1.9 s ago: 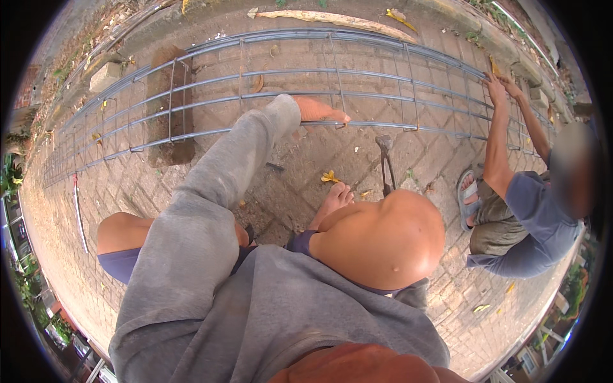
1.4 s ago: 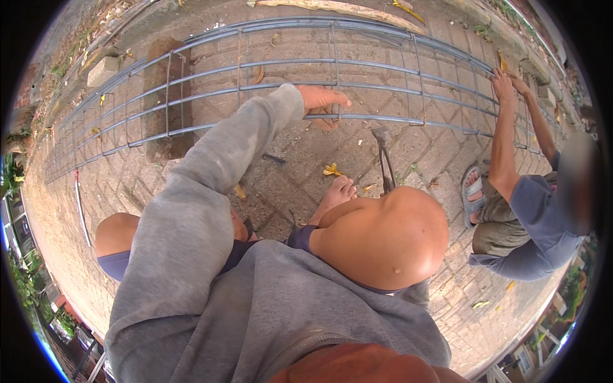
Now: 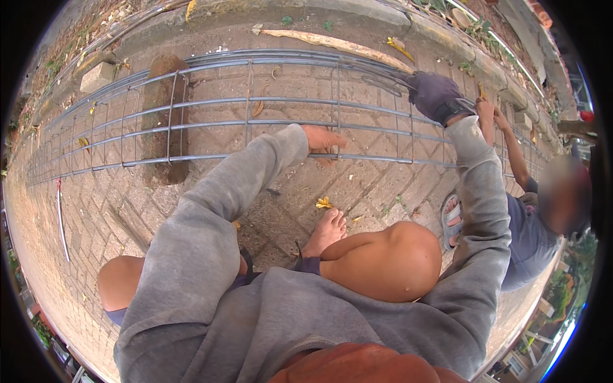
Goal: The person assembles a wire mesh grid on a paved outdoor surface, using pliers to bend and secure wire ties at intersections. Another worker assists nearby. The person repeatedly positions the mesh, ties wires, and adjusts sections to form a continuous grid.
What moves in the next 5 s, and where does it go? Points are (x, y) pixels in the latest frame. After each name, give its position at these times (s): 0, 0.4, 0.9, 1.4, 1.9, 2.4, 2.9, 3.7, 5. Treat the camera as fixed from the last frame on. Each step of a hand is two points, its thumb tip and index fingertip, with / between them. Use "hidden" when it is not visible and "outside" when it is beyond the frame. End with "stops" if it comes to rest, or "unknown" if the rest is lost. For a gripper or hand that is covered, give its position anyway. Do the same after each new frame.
long steel pincer pliers: (385, 73) (381, 56) (375, 47) (373, 45) (381, 42) (385, 68) (401, 74) (393, 66) (395, 64)
left hand: (345, 146)/(337, 150) (346, 149)/(343, 143) (356, 150)/(351, 146) (362, 150)/(356, 150) (363, 154)/(355, 150) (362, 156)/(358, 151) (363, 157)/(346, 156) (362, 149)/(360, 153) (362, 153)/(352, 154)
right hand: (415, 94)/(412, 88) (434, 67)/(409, 47) (415, 33)/(386, 24) (403, 24)/(384, 25) (412, 17)/(402, 11) (434, 87)/(441, 69) (429, 82)/(447, 88) (441, 85)/(413, 44) (448, 80)/(428, 41)

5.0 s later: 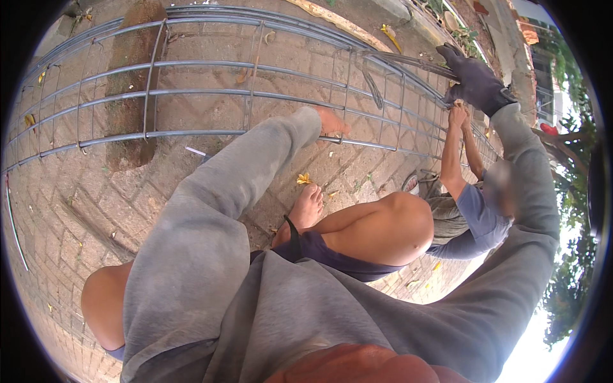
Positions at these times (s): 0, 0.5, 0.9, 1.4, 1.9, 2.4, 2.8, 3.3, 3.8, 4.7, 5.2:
long steel pincer pliers: (404, 61) (392, 55) (391, 53) (389, 53) (404, 78) (414, 85) (413, 74) (426, 75) (393, 186) (373, 229) (373, 229)
looped bundle of tie wire: (374, 90) hidden hidden hidden hidden hidden hidden hidden hidden (441, 138) (424, 164)
left hand: (349, 134)/(334, 131) (354, 134)/(345, 127) (355, 138)/(349, 133) (349, 142)/(333, 126) (355, 215)/(361, 197) (314, 74)/(308, 67) (362, 30)/(354, 19) (359, 34)/(357, 30) (362, 34)/(362, 35) (391, 108)/(388, 102) (383, 149)/(370, 145)
right hand: (450, 91)/(442, 52) (447, 77)/(460, 63) (442, 85)/(455, 76) (448, 72)/(456, 58) (429, 95)/(442, 83) (431, 89)/(438, 86) (440, 68)/(441, 64) (452, 57)/(456, 46) (411, 194)/(412, 193) (427, 157)/(436, 135) (410, 148)/(406, 147)

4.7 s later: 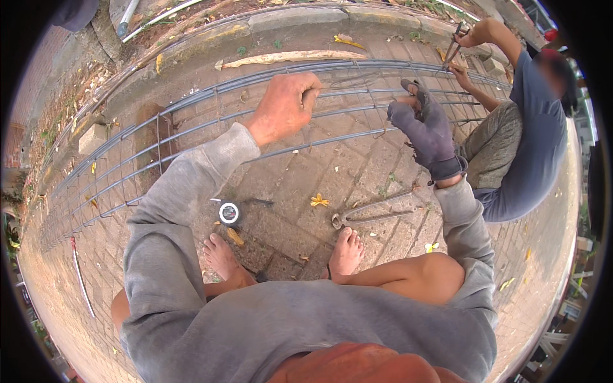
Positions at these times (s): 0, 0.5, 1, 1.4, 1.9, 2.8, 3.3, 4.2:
looped bundle of tie wire: (369, 79) (359, 110) (357, 140) (320, 176) (354, 172) (367, 182) hidden hidden
left hand: (318, 90)/(317, 87) (325, 126)/(319, 131) (306, 155)/(291, 161) (250, 171)/(258, 167) (295, 169)/(304, 155) (309, 153)/(301, 133) (331, 214)/(336, 208) (300, 187)/(312, 179)
right hand: (393, 112)/(403, 89) (365, 113)/(363, 115) (347, 156)/(336, 135) (319, 188)/(312, 180) (357, 180)/(348, 174) (365, 182)/(362, 180) (370, 207)/(364, 206) (342, 198)/(337, 186)

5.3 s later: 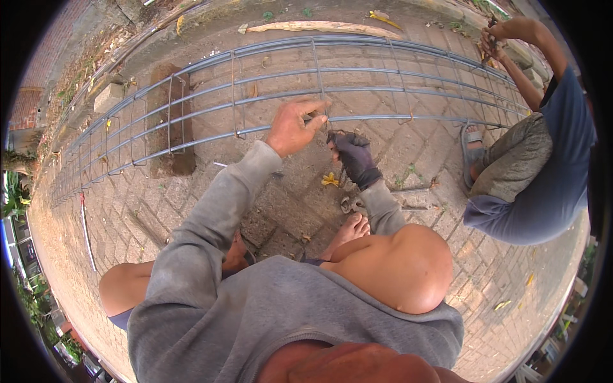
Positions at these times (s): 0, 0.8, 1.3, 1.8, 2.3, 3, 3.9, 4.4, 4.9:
short piece of tie wire: (328, 126) (328, 130) (324, 134) (326, 132) (328, 126) (327, 122) (327, 126) (318, 135) (327, 122)
left hand: (324, 118)/(323, 109) (319, 148)/(328, 140) (317, 140)/(319, 136) (318, 130)/(321, 129) (327, 118)/(324, 98) (318, 108)/(317, 111) (326, 131)/(331, 100) (328, 133)/(329, 104) (332, 126)/(339, 99)
right hand: (338, 137)/(331, 136) (331, 132)/(325, 132) (330, 132)/(328, 132) (329, 145)/(328, 132) (332, 143)/(331, 129) (332, 140)/(330, 123) (327, 141)/(327, 129) (330, 167)/(335, 157) (346, 116)/(350, 112)

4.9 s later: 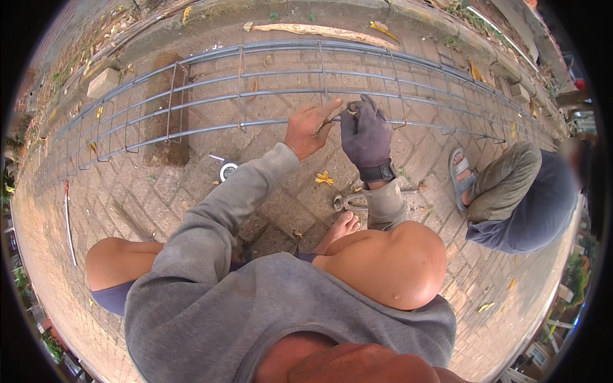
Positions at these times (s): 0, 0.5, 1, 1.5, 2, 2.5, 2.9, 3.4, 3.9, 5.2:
long steel pincer pliers: (366, 202) (366, 202) (366, 202) (366, 202) (369, 201) (377, 210) (375, 142) (362, 141) (348, 145) (370, 151)
short piece of tie wire: (331, 119) (330, 132) (338, 120) (328, 119) (329, 120) (329, 120) (329, 120) (329, 120) (328, 120) (337, 122)
left hand: (331, 125)/(342, 99) (328, 124)/(341, 100) (327, 124)/(336, 91) (323, 123)/(322, 106) (340, 112)/(328, 116) (348, 108)/(346, 110) (350, 104)/(350, 106) (352, 106)/(351, 108) (353, 109)/(353, 106) (347, 109)/(346, 111)
right hand: (347, 115)/(350, 112) (329, 153)/(334, 156) (352, 126)/(356, 127) (383, 176)/(391, 159) (383, 210)/(382, 195) (381, 243)/(381, 243) (393, 191)/(398, 172) (396, 189)/(397, 159) (393, 184)/(395, 153) (410, 194)/(422, 187)

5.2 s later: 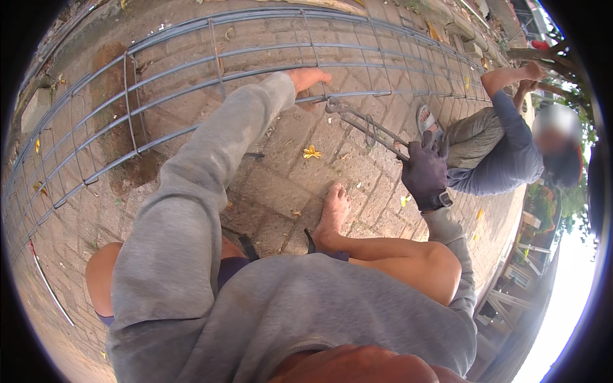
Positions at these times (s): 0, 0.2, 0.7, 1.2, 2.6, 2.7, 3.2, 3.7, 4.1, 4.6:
long steel pincer pliers: (369, 126) (368, 125) (366, 140) (364, 139) (344, 158) (345, 162) (376, 149) (391, 185) (386, 200) (386, 200)
looped bundle of tie wire: (370, 131) (370, 131) (370, 131) (370, 131) (370, 131) (370, 131) (370, 131) (370, 131) (398, 136) (416, 116)
left hand: (330, 82)/(323, 81) (328, 83)/(319, 83) (346, 132)/(343, 109) (370, 152)/(370, 150) (354, 174)/(379, 162) (334, 162)/(367, 150) (380, 124)/(386, 122) (421, 156)/(421, 156) (451, 172)/(441, 173) (444, 106)/(437, 107)
right hand: (402, 160)/(412, 153) (397, 151)/(411, 144) (377, 167)/(383, 174) (390, 174)/(401, 170) (355, 184)/(349, 186) (358, 183)/(351, 185) (386, 185)/(373, 176) (389, 219)/(382, 203) (453, 193)/(454, 173) (464, 159)/(463, 152)

